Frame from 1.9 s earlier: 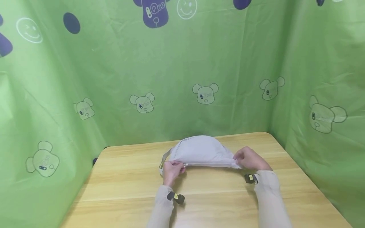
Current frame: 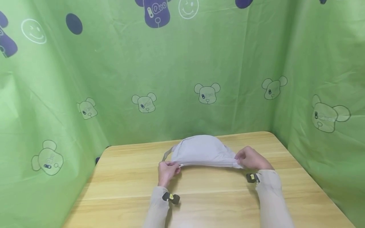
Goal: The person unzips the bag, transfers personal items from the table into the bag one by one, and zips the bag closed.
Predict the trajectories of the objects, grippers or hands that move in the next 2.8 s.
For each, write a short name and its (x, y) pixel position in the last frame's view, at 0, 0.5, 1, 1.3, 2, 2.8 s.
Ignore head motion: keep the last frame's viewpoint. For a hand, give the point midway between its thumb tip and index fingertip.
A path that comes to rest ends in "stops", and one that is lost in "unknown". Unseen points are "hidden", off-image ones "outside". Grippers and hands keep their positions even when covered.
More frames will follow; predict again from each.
light gray waist bag: (203, 152) (202, 152) (203, 152) (202, 152) (198, 153) (189, 154)
left hand: (187, 163) (183, 164) (181, 165) (180, 165) (175, 165) (166, 168)
right hand: (246, 161) (246, 161) (246, 161) (246, 160) (240, 161) (229, 161)

